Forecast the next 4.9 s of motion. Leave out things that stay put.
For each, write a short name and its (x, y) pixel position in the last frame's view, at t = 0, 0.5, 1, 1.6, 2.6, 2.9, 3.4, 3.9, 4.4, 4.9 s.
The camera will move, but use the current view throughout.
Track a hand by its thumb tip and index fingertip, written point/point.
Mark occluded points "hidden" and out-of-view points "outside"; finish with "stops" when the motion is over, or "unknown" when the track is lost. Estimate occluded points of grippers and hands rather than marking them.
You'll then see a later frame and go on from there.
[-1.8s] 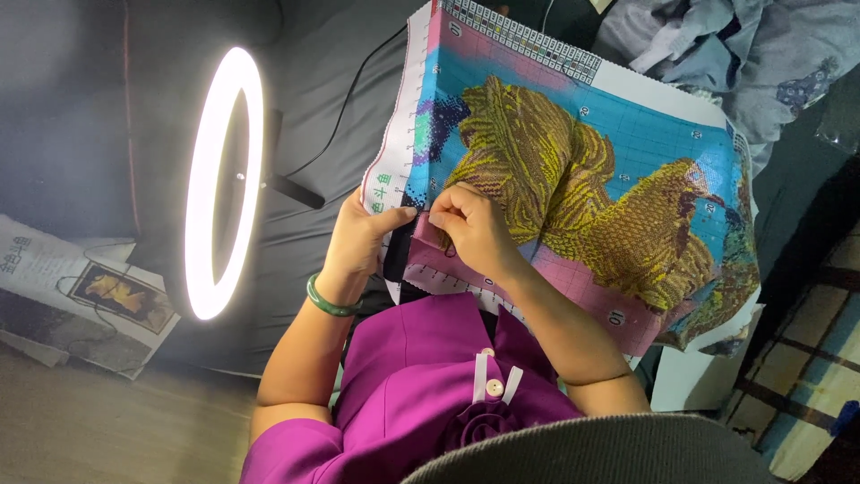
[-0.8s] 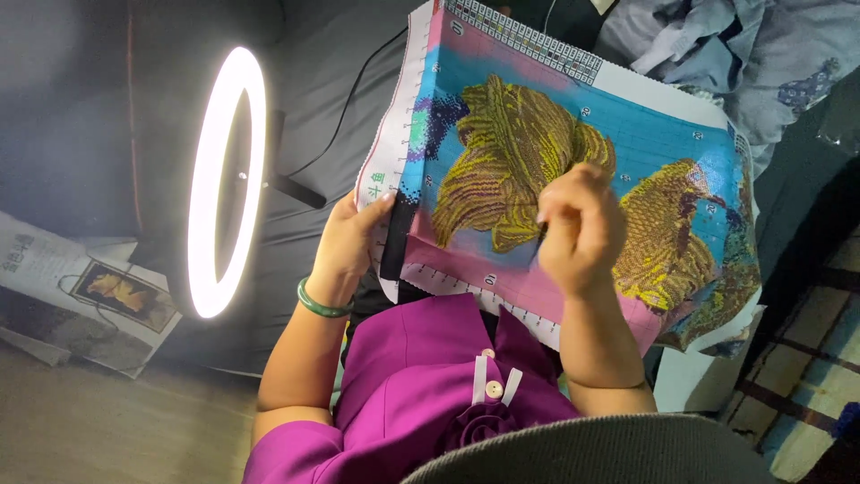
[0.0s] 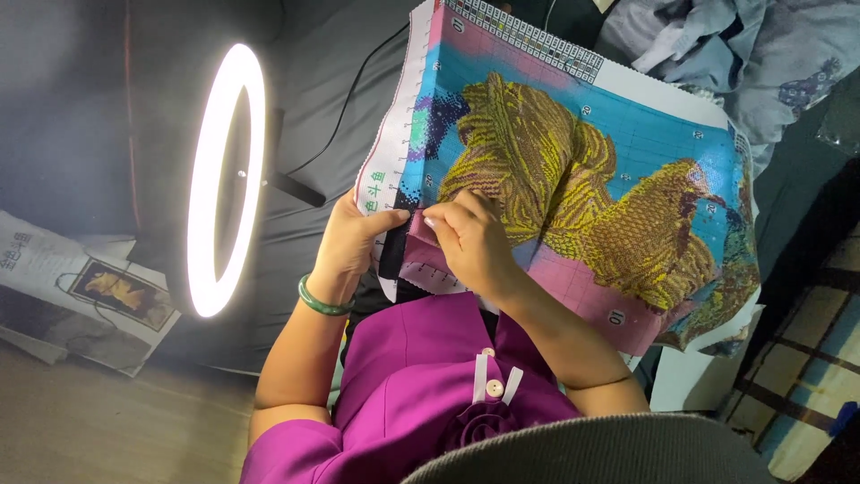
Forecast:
needle with dark thread: (421, 214) (420, 212) (424, 213) (424, 214) (427, 223) (552, 211) (425, 219) stops
left hand: (424, 218)/(405, 186) (425, 215)/(404, 184) (430, 213)/(408, 187) (424, 216)/(408, 190) (423, 213)/(410, 198) (405, 191)/(400, 182) (421, 203)/(406, 181) (420, 212)/(402, 185) stops
right hand: (433, 216)/(427, 217) (433, 217)/(428, 216) (434, 215)/(430, 218) (432, 215)/(428, 218) (445, 224)/(442, 242) (575, 194)/(557, 207) (440, 217)/(430, 223) (432, 221)/(427, 220) stops

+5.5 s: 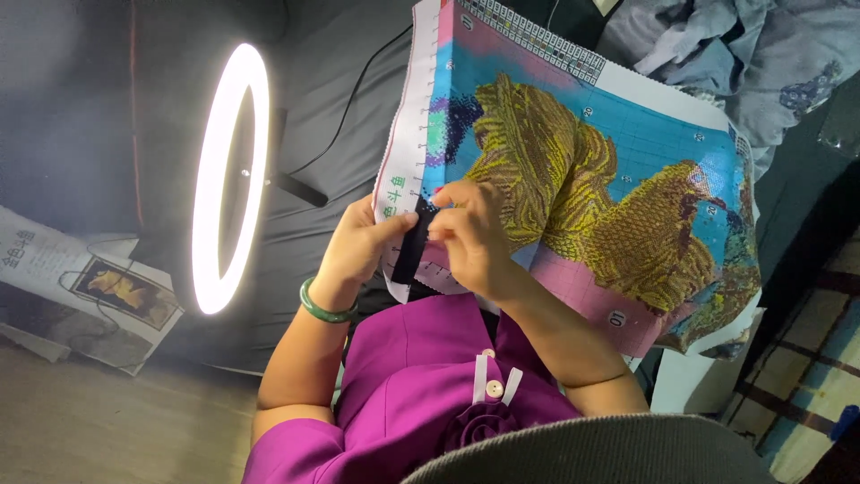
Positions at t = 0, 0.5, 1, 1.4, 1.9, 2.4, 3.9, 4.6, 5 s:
needle with dark thread: (431, 206) (513, 178) (421, 214) (421, 214) (427, 213) (412, 213) (422, 216) stops
left hand: (426, 219)/(415, 204) (408, 198)/(403, 186) (427, 216)/(408, 185) (426, 217)/(405, 185) (431, 217)/(413, 186) (419, 222)/(405, 195) (427, 219)/(410, 187) stops
right hand: (434, 222)/(437, 234) (528, 184)/(513, 180) (434, 219)/(427, 220) (435, 221)/(428, 220) (433, 225)/(431, 228) (422, 211)/(424, 197) (436, 225)/(429, 223) stops

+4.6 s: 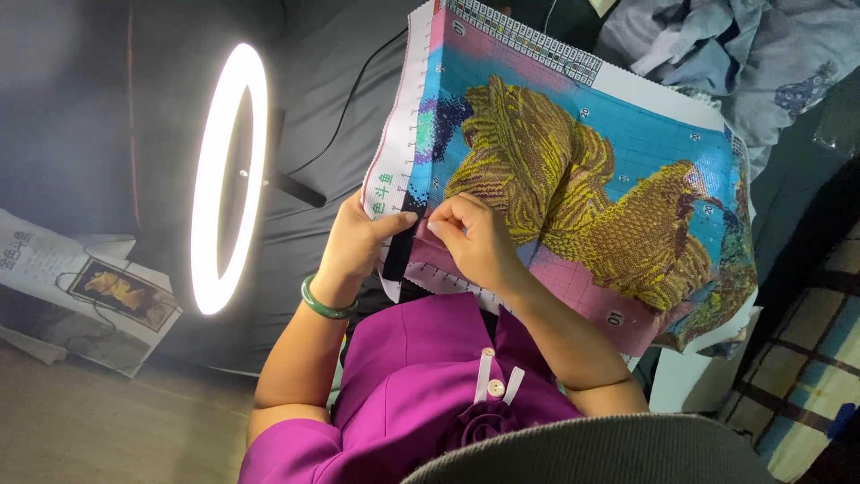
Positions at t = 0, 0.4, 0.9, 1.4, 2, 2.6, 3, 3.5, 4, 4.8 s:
needle with dark thread: (425, 218) (424, 215) (447, 214) (510, 180) (424, 216) (425, 215) (427, 217) (416, 224) (422, 218) (493, 244)
left hand: (427, 217)/(409, 194) (424, 217)/(411, 191) (421, 214)/(405, 186) (425, 214)/(407, 188) (425, 213)/(407, 184) (426, 212)/(407, 184) (430, 219)/(411, 191) (435, 237)/(417, 199) (436, 233)/(415, 194) (393, 206)/(393, 191)
right hand: (436, 222)/(429, 223) (431, 221)/(431, 224) (457, 198)/(450, 208) (522, 177)/(514, 186) (436, 221)/(431, 225) (439, 220)/(432, 221) (436, 219)/(432, 221) (417, 219)/(418, 220) (430, 225)/(424, 218) (511, 213)/(501, 227)

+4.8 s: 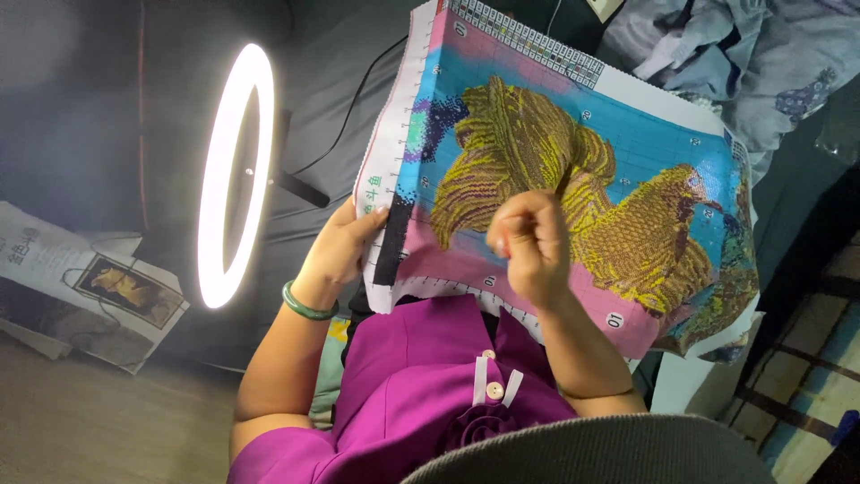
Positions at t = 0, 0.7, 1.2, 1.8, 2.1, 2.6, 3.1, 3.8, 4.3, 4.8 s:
needle with dark thread: (493, 242) (406, 246) (405, 246) (421, 206) (419, 205) (418, 205) (420, 207) (451, 202) (474, 295) (437, 277)
left hand: (396, 205)/(395, 191) (401, 212)/(392, 189) (400, 210)/(388, 180) (416, 215)/(399, 183) stops
right hand: (512, 212)/(501, 225) (407, 254)/(406, 256) (408, 249)/(405, 254) (431, 206)/(426, 209) (431, 206)/(426, 209) (431, 207)/(424, 211) (431, 206)/(428, 213) (464, 197)/(457, 205) (484, 288)/(483, 304) (445, 280)/(447, 288)

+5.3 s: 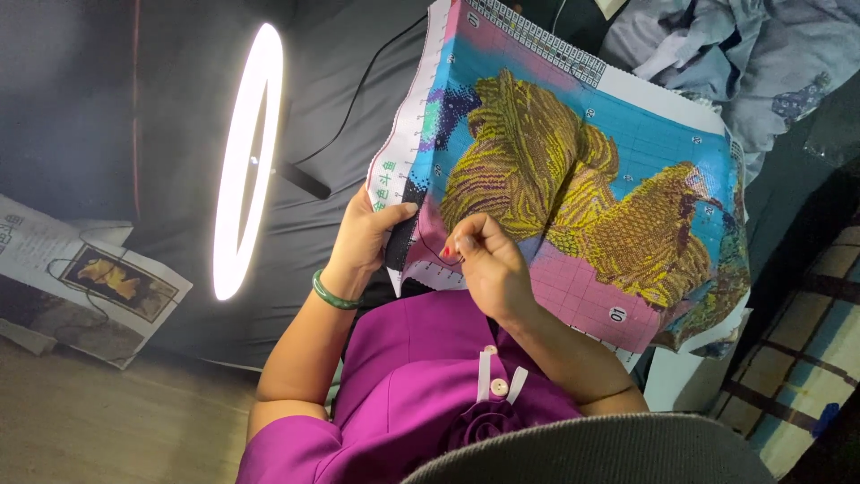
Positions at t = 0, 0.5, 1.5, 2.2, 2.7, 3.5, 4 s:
needle with dark thread: (442, 246) (437, 206) (430, 207) (442, 226) (432, 226) (434, 236) (432, 237)
left hand: (423, 206)/(404, 183) (430, 210)/(414, 186) (427, 209)/(410, 180) (421, 205)/(405, 179) (422, 205)/(405, 179) (412, 226)/(426, 222) (422, 227)/(430, 228)
right hand: (462, 238)/(460, 244) (450, 208)/(443, 208) (435, 207)/(429, 213) (453, 218)/(444, 227) (439, 224)/(439, 231) (436, 230)/(436, 233) (436, 238)/(437, 242)

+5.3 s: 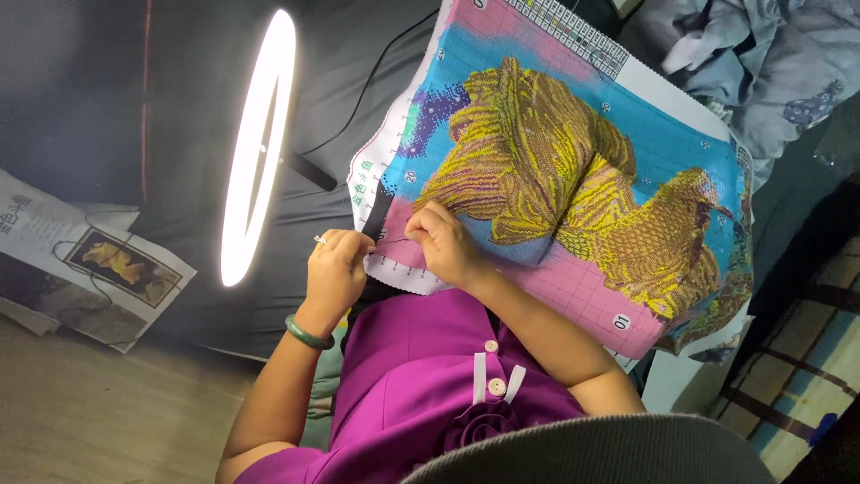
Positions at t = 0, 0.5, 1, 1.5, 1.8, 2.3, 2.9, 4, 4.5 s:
needle with dark thread: (399, 239) (405, 240) (456, 238) (521, 266) (548, 265) (544, 220) (516, 236) (483, 259) (441, 272)
left hand: (360, 242)/(369, 250) (371, 240)/(375, 246) (416, 243)/(421, 237) (432, 213)/(413, 201) (420, 209)/(409, 201) (425, 213)/(417, 191) (515, 248)/(516, 230) (465, 263)/(469, 275) (428, 286)/(437, 282)
right hand: (408, 231)/(410, 235) (414, 226)/(414, 236) (484, 241)/(477, 253) (541, 267)/(533, 275) (566, 266)/(562, 270) (560, 222)/(559, 221) (537, 230)/(529, 233) (491, 262)/(491, 266) (457, 273)/(460, 279)

